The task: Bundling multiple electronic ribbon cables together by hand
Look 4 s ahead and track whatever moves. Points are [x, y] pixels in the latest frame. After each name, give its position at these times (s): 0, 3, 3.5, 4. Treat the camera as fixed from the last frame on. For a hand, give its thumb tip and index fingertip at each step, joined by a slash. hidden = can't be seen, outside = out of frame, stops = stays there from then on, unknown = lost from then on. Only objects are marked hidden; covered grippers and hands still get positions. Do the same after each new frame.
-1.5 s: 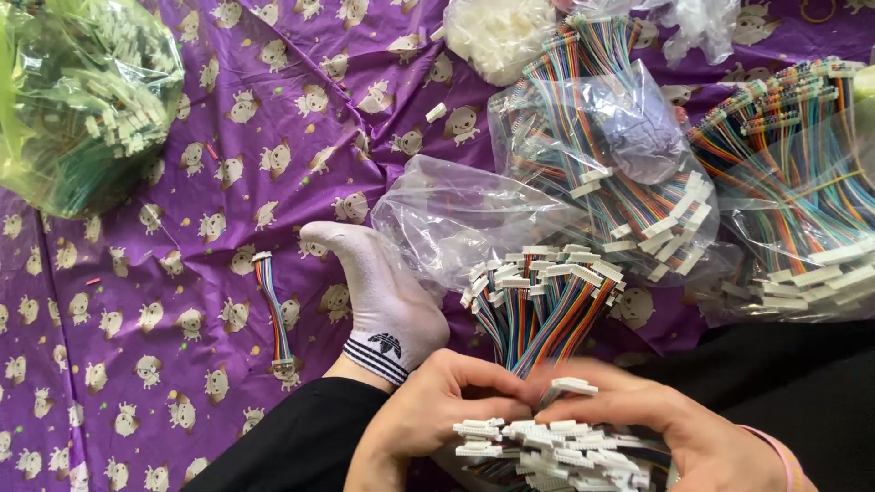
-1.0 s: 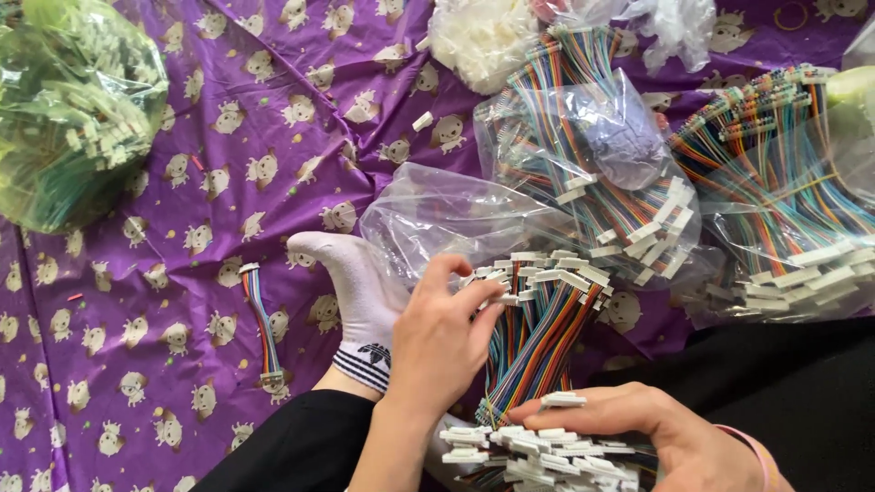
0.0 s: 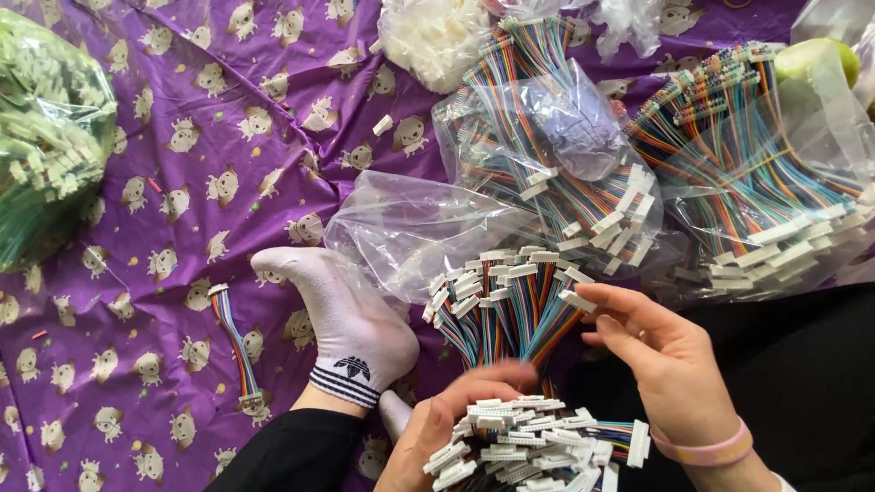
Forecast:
bundle of rainbow ribbon cables with white connectors: [517, 407] [528, 387] [535, 389] [533, 402]
left hand: [438, 403]/[519, 407] [374, 301]/[318, 261] [423, 348]/[444, 325] [373, 297]/[319, 259]
right hand: [603, 324]/[580, 290] [596, 327]/[583, 256] [616, 317]/[589, 251] [587, 305]/[568, 263]

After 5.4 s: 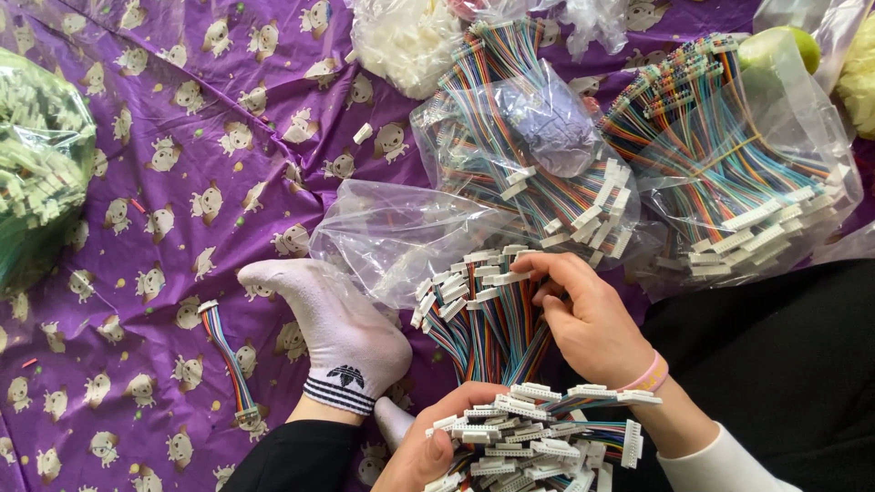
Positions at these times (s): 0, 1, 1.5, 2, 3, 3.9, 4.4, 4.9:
bundle of rainbow ribbon cables with white connectors: [517, 407] [516, 407] [517, 405] [510, 406] [507, 402] [501, 404] stops
left hand: [360, 307]/[301, 270] [443, 426]/[515, 396] [439, 430]/[512, 399] [366, 306]/[303, 262] [358, 310]/[292, 275] stops
right hand: [550, 300]/[514, 264] [554, 312]/[522, 282] [541, 305]/[532, 282] [528, 357]/[512, 347] [607, 334]/[580, 301] [541, 344]/[525, 330] [540, 343]/[523, 327] [528, 361]/[506, 346]

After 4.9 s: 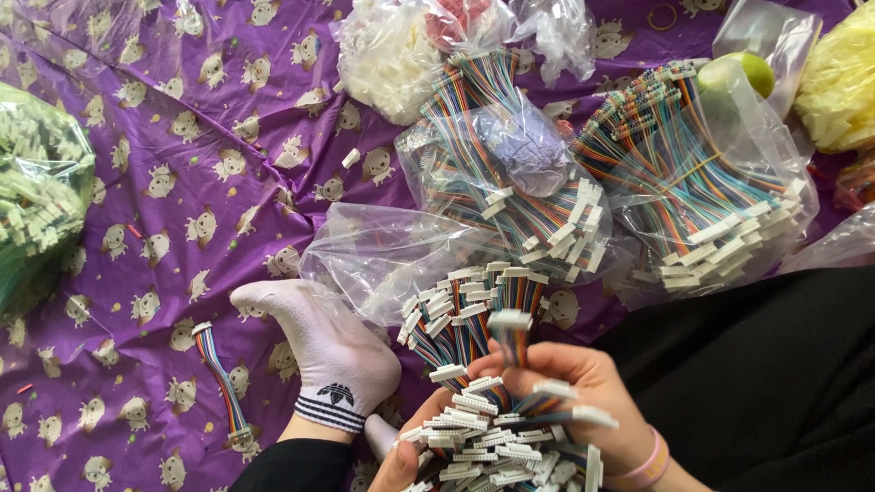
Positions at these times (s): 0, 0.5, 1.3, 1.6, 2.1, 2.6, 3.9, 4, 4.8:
bundle of rainbow ribbon cables with white connectors: [485, 417] [499, 430] [493, 417] [486, 420] stops
left hand: [350, 328]/[293, 293] [355, 330]/[295, 295] [354, 321]/[294, 290] [366, 318]/[300, 286] [349, 319]/[287, 287] [352, 324]/[285, 288] [359, 317]/[287, 288] stops
right hand: [516, 376]/[495, 362] [531, 343]/[546, 309] [521, 332]/[508, 331] [510, 347]/[505, 335] [483, 368]/[488, 348] [510, 350]/[508, 335] [506, 357]/[502, 346] [506, 358]/[502, 347] [491, 370]/[487, 363]

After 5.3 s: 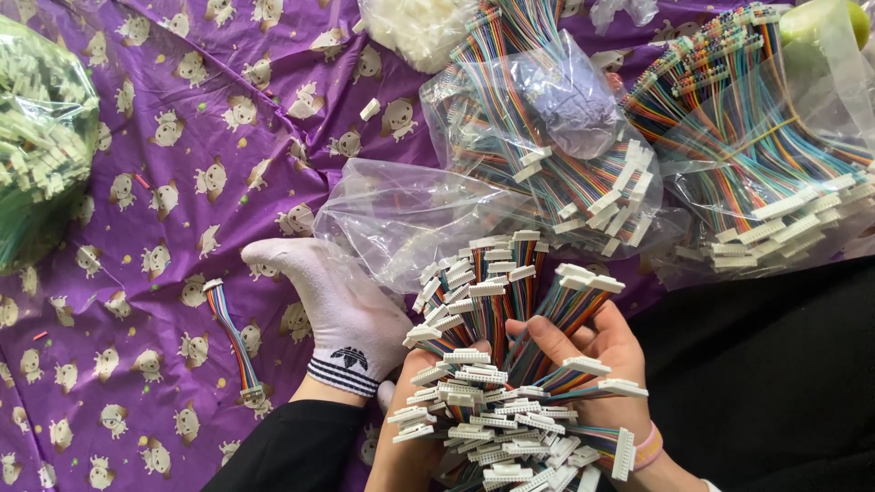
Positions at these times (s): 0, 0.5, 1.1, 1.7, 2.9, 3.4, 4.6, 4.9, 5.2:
bundle of rainbow ribbon cables with white connectors: [503, 391] [502, 390] [504, 386] [505, 386] [510, 393] [514, 418] [516, 434] stops
left hand: [372, 282]/[300, 248] [364, 277]/[295, 250] [368, 278]/[296, 249] [371, 279]/[302, 251] [380, 282]/[316, 246] [476, 405]/[485, 392] [482, 318]/[498, 265] [492, 312]/[508, 271] [508, 328]/[511, 311]
right hand: [541, 327]/[549, 307] [548, 318]/[534, 300] [539, 326]/[528, 313] [532, 328]/[519, 315] [526, 342]/[491, 329] [594, 398]/[469, 389] [562, 468]/[468, 442] [562, 463]/[470, 432] [566, 461]/[472, 430]

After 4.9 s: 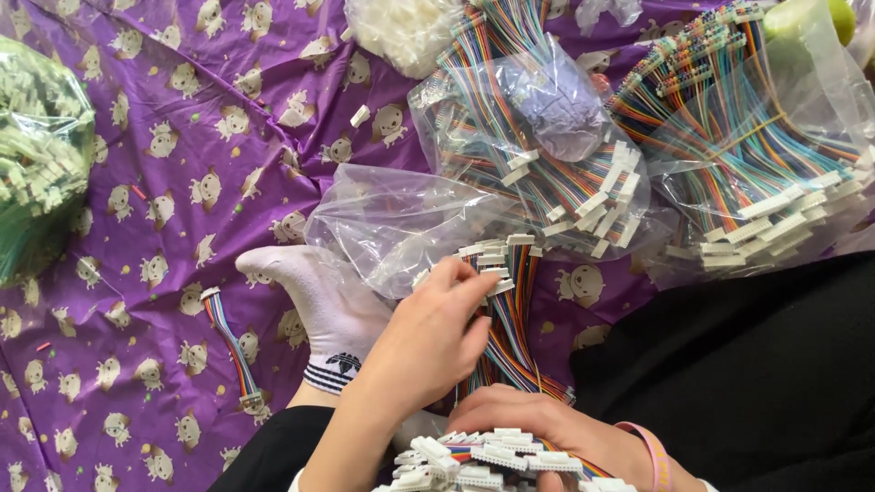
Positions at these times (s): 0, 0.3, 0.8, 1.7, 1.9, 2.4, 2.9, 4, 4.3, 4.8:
bundle of rainbow ribbon cables with white connectors: [498, 444] [497, 443] [492, 439] [493, 425] [491, 427] [497, 425] [500, 427] [490, 431] [490, 433] [485, 437]
left hand: [481, 322]/[497, 281] [494, 340]/[496, 323] [447, 391]/[463, 382] [459, 304]/[470, 288] [481, 279]/[482, 271] [478, 288]/[471, 283] [471, 304]/[473, 296] [417, 306]/[412, 299] [410, 317]/[412, 300] [395, 338]/[410, 306]
right hand: [535, 481]/[454, 445] [538, 478]/[457, 442] [555, 482]/[473, 439] [542, 455]/[466, 416] [531, 456]/[467, 418] [504, 442]/[468, 412] [557, 448]/[487, 421] [536, 483]/[465, 405] [538, 484]/[467, 423] [522, 475]/[460, 423]

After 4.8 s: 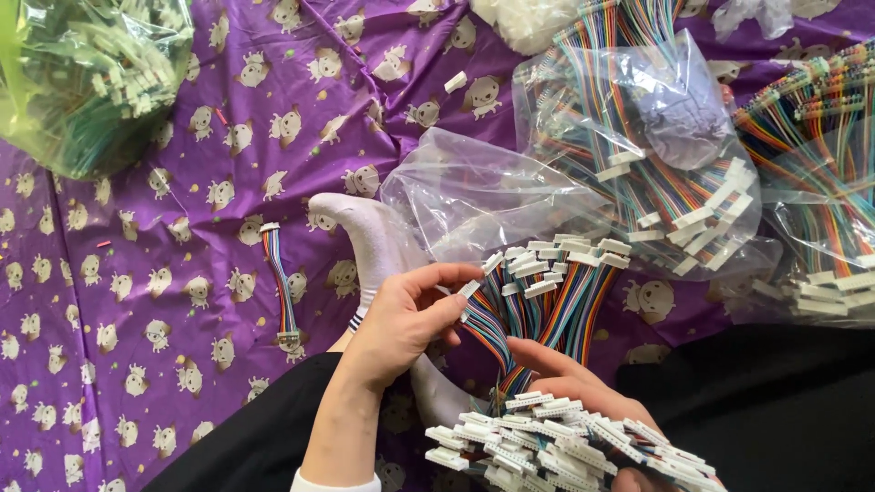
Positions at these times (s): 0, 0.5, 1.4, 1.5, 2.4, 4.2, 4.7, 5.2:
left hand: [463, 304]/[481, 275] [478, 317]/[501, 295] [471, 328]/[483, 290] [471, 330]/[485, 290] [460, 316]/[490, 282] [476, 272]/[484, 280] [480, 281]/[488, 260] [478, 278]/[497, 271]
right hand: [611, 468]/[522, 402] [606, 466]/[514, 401] [601, 466]/[519, 397] [561, 422]/[517, 371] [606, 481]/[521, 397] [607, 485]/[509, 401] [606, 487]/[507, 399] [612, 490]/[508, 397]

